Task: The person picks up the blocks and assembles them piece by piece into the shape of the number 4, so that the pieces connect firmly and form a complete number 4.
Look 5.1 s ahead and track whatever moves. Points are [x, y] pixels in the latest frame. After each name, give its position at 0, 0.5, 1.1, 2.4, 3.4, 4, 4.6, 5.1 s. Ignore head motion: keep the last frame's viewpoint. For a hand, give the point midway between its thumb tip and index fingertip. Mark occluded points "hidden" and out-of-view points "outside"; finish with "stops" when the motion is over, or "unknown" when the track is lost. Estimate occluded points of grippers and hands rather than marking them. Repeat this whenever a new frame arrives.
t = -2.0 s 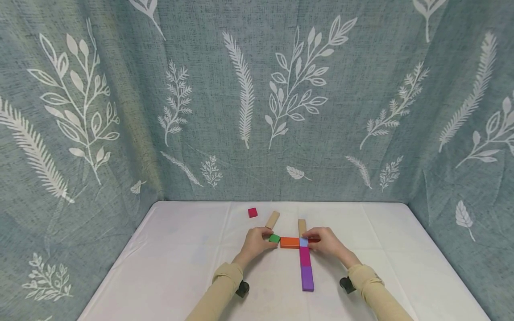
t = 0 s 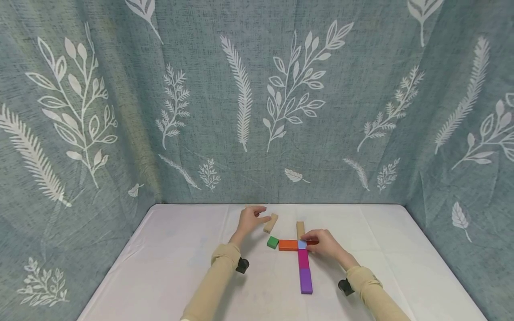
plain wooden rectangular block: [271, 223] [271, 223] [271, 223] [271, 223] [273, 209] [277, 202] [285, 214] [281, 224]
left hand: [258, 212] [258, 221] [258, 225] [258, 225] [259, 211] [266, 205] [272, 217] [269, 225]

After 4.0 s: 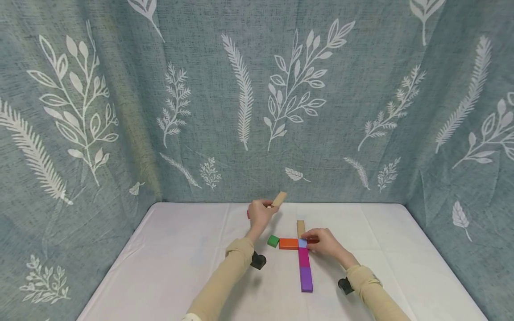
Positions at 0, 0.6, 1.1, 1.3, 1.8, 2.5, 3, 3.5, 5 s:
plain wooden rectangular block: [278, 201] [285, 213] [281, 223] [281, 225] stops
left hand: [266, 203] [272, 216] [269, 224] [269, 226] [268, 229] [268, 230] [266, 230] [264, 227] [243, 204]

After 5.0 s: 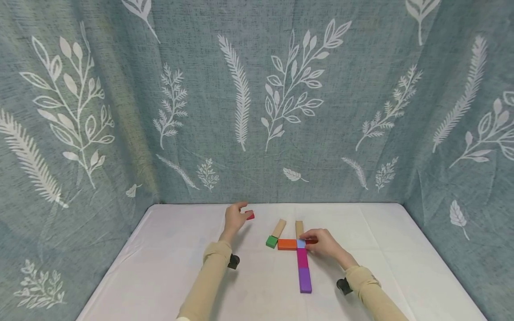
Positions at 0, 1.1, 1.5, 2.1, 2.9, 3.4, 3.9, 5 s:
small red cube: [250, 215] [249, 215] [252, 215] [251, 217] [260, 208] [269, 201] [278, 204] [283, 214]
left hand: [241, 205] [239, 212] [240, 214] [241, 215] [249, 206] [257, 200] [266, 201] [272, 211]

